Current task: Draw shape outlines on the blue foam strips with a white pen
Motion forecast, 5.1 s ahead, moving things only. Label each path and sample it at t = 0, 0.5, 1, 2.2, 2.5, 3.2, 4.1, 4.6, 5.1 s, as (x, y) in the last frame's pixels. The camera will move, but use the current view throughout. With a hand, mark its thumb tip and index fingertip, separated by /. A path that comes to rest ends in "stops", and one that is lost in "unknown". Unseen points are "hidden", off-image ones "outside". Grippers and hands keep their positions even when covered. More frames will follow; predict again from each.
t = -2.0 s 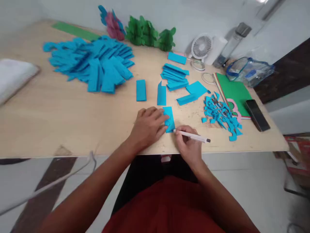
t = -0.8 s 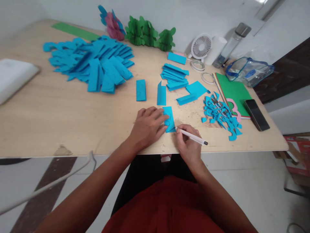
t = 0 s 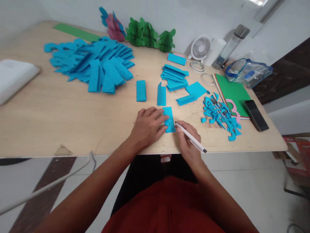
white pen with black end: (190, 137) (186, 140) (185, 140) (185, 127) (184, 127) (184, 127) (185, 127) (185, 127) (187, 128)
right hand: (180, 129)/(175, 125) (176, 131)/(171, 125) (175, 131)/(171, 125) (171, 124)/(168, 123) (170, 124)/(167, 123) (171, 124)/(168, 123) (172, 124)/(169, 123) stops

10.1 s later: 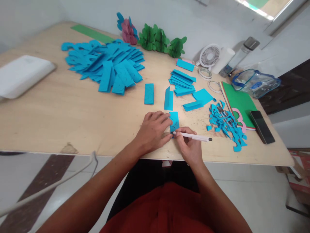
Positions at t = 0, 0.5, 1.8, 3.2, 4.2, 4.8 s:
right hand: (177, 133)/(175, 134) (176, 134)/(174, 134) (178, 133)/(175, 130) (179, 131)/(175, 127) (176, 132)/(171, 129) (177, 132)/(172, 129)

